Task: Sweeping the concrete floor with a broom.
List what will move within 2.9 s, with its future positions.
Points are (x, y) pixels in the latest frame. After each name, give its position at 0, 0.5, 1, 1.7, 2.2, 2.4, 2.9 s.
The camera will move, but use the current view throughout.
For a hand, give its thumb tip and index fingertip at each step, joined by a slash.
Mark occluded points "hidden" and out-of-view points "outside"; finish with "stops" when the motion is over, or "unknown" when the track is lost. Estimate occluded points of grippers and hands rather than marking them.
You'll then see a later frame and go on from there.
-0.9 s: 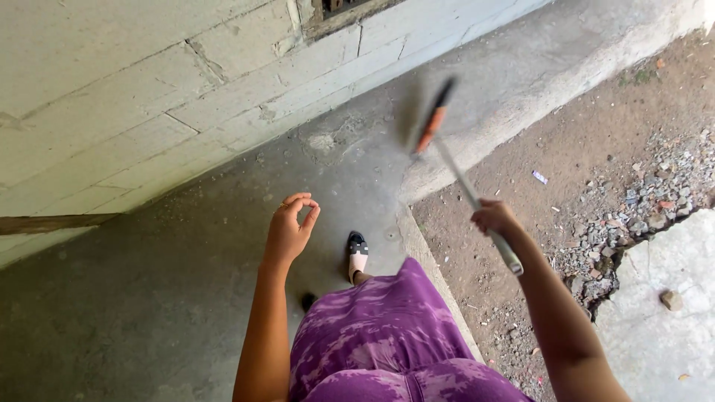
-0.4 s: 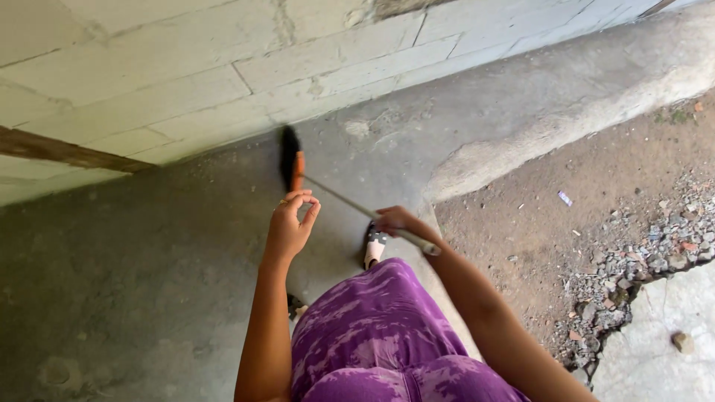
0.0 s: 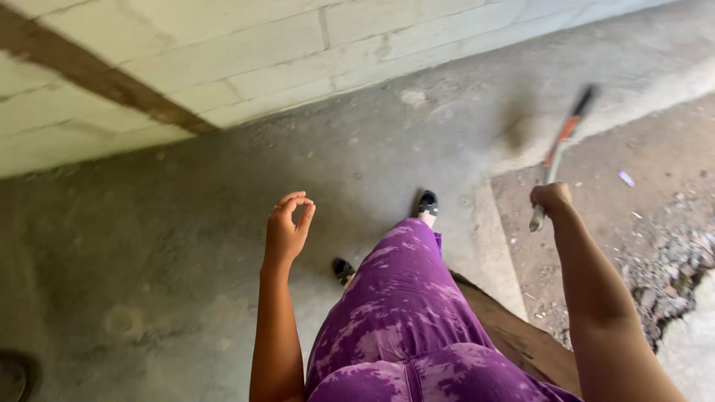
broom with orange head and black bristles: (559, 151) (301, 186) (265, 173) (365, 109) (242, 104) (222, 72) (193, 48)
left hand: (312, 206)/(308, 205) (224, 259)/(224, 259) (201, 231)/(201, 231) (181, 148)/(181, 149) (52, 131)/(58, 131) (53, 126)/(61, 128) (75, 128)/(80, 130)
right hand: (531, 200)/(534, 203) (346, 213)/(342, 197) (310, 182)/(306, 174) (366, 119)/(371, 123) (249, 68)/(246, 73) (230, 14)/(225, 12) outside

